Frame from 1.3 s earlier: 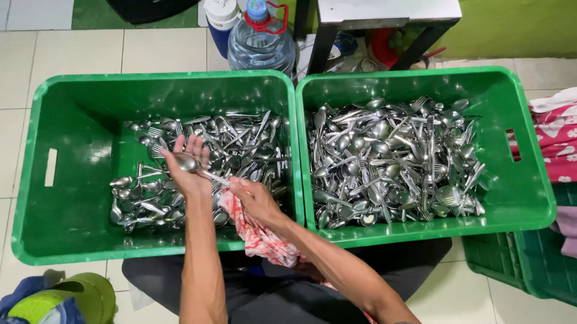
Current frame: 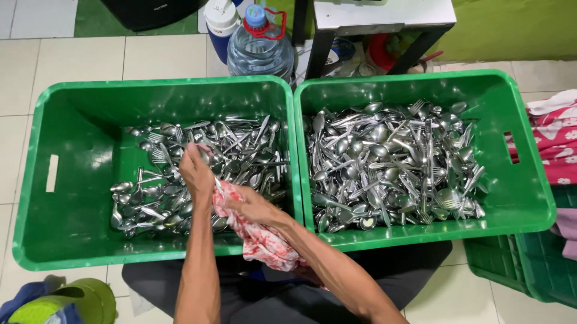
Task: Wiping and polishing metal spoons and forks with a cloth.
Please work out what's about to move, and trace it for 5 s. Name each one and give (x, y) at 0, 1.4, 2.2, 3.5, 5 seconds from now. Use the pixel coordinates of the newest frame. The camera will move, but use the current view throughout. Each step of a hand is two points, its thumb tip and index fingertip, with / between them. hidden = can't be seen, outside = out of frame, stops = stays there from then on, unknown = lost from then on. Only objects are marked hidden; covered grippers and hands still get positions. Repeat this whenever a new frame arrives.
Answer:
metal spoon: (210, 168) (197, 169) hidden hidden hidden
metal spoon: hidden hidden hidden (184, 174) (211, 169)
left hand: (191, 144)/(210, 152) (161, 146)/(170, 134) (183, 135)/(186, 126) (187, 182)/(192, 194) (207, 159)/(204, 166)
right hand: (224, 208)/(217, 200) (231, 199)/(228, 191) (228, 227)/(242, 224) (235, 174)/(241, 170) (219, 177)/(216, 162)

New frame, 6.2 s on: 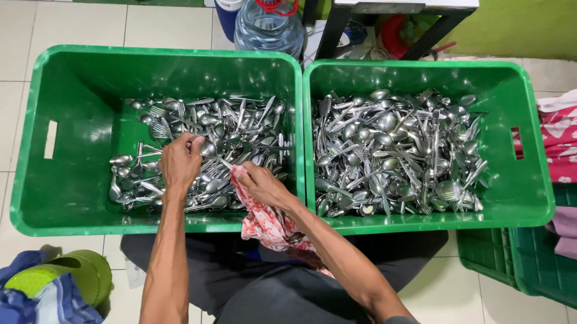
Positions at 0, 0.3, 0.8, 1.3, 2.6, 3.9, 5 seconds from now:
metal spoon: (217, 157) (246, 136) (249, 136) (230, 143) (235, 161) (247, 167) (242, 154)
left hand: (201, 139)/(201, 143) (235, 183)/(233, 195) (262, 208)/(263, 206) (238, 157)/(249, 151) (226, 180)/(239, 178) (246, 184)/(248, 174) (232, 149)/(246, 142)
right hand: (239, 178)/(240, 178) (261, 156)/(256, 158) (262, 156)/(258, 155) (247, 169)/(244, 162) (255, 145)/(258, 144) (245, 153)/(246, 147) (240, 155)/(240, 143)

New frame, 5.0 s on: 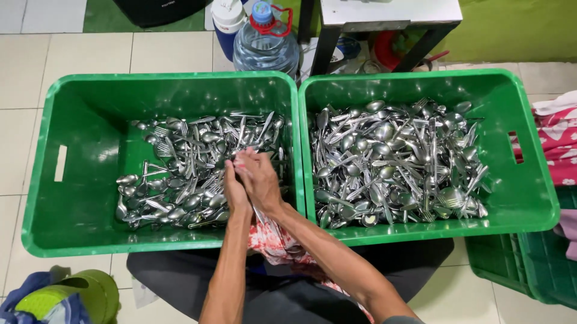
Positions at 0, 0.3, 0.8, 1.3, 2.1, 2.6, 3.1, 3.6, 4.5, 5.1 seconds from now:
red and white patterned cloth: (270, 238) (270, 238) (264, 235) (261, 222) (265, 235) (262, 237) (265, 224) (270, 220) (266, 231) (267, 231)
metal spoon: (240, 167) (231, 167) (212, 176) (234, 166) (210, 165) (209, 177) (217, 167) (209, 183) (230, 161) (244, 151)
left hand: (230, 162)/(243, 155) (215, 160)/(228, 152) (189, 143)/(195, 141) (238, 157)/(239, 149) (178, 149)/(195, 152) (160, 146)/(174, 148) (181, 144)/(187, 146) (186, 143)/(202, 141) (209, 137)/(226, 148) (245, 159)/(258, 158)
right hand: (237, 168)/(237, 156) (235, 187)/(228, 178) (232, 197)/(233, 194) (249, 156)/(247, 148) (232, 186)/(228, 185) (240, 202)/(237, 196) (248, 180)/(242, 170) (262, 170)/(253, 151) (237, 181)/(235, 179) (255, 177)/(255, 188)

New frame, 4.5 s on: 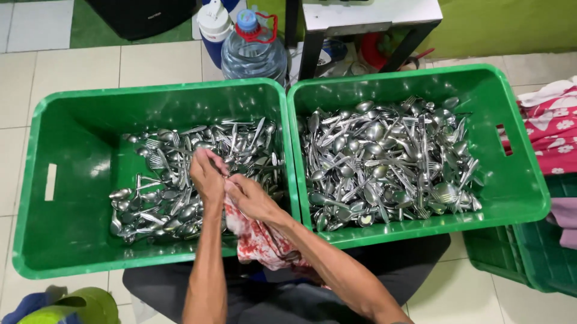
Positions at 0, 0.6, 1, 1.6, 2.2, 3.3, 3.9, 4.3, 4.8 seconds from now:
red and white patterned cloth: (261, 238) (262, 238) (251, 215) (256, 245) (256, 241) (261, 248) (261, 212) (268, 228) (273, 233)
metal spoon: (221, 171) (235, 160) (315, 130) hidden hidden hidden hidden hidden hidden
metal spoon: hidden hidden hidden hidden hidden hidden (206, 171) (212, 171) (224, 176)
left hand: (198, 148)/(217, 157) (236, 168)/(249, 166) (319, 151)/(327, 149) (244, 133)/(248, 120) (224, 181)/(224, 185) (233, 168)/(231, 163) (203, 184)/(212, 187) (209, 186)/(217, 187) (220, 185)/(224, 194)
right hand: (230, 191)/(227, 188) (247, 185)/(248, 196) (237, 201)/(241, 207) (240, 212)/(240, 196) (236, 229)/(227, 224) (241, 238)/(243, 221) (250, 123)/(243, 114) (241, 146)/(239, 147) (227, 161)/(233, 158)

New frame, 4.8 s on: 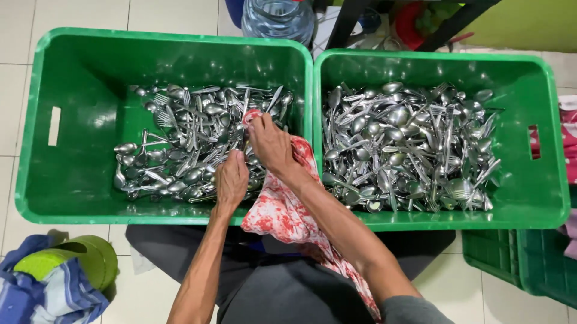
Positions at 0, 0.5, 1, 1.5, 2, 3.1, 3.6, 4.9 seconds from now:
left hand: (240, 153)/(243, 163) (240, 156)/(245, 164) (235, 157)/(241, 162) (237, 158)/(247, 166) (228, 154)/(238, 162) (229, 155)/(237, 164) (250, 161)/(244, 156) (245, 169)/(248, 178)
right hand: (250, 128)/(256, 127) (247, 133)/(251, 130) (270, 115)/(272, 109) (265, 126)/(269, 118) (249, 138)/(249, 138) (269, 116)/(271, 111) (268, 125)/(273, 116) (265, 125)/(258, 119)

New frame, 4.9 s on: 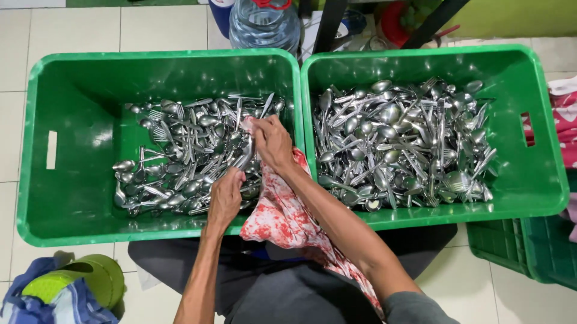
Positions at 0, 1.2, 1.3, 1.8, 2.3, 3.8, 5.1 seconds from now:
red and white patterned cloth: (281, 212) (285, 210) (282, 210) (284, 215) (282, 209) (278, 224) (281, 209)
left hand: (240, 174)/(244, 182) (246, 160)/(255, 175) (241, 168)/(256, 165) (241, 165)/(235, 154) (252, 173)/(242, 160) (228, 147)/(227, 143) (193, 157)/(190, 165)
right hand: (257, 129)/(251, 124) (252, 125)/(252, 122) (258, 121)/(258, 116) (236, 153)/(236, 151) (247, 134)/(243, 123) (250, 185)/(259, 186) (259, 132)/(260, 131)

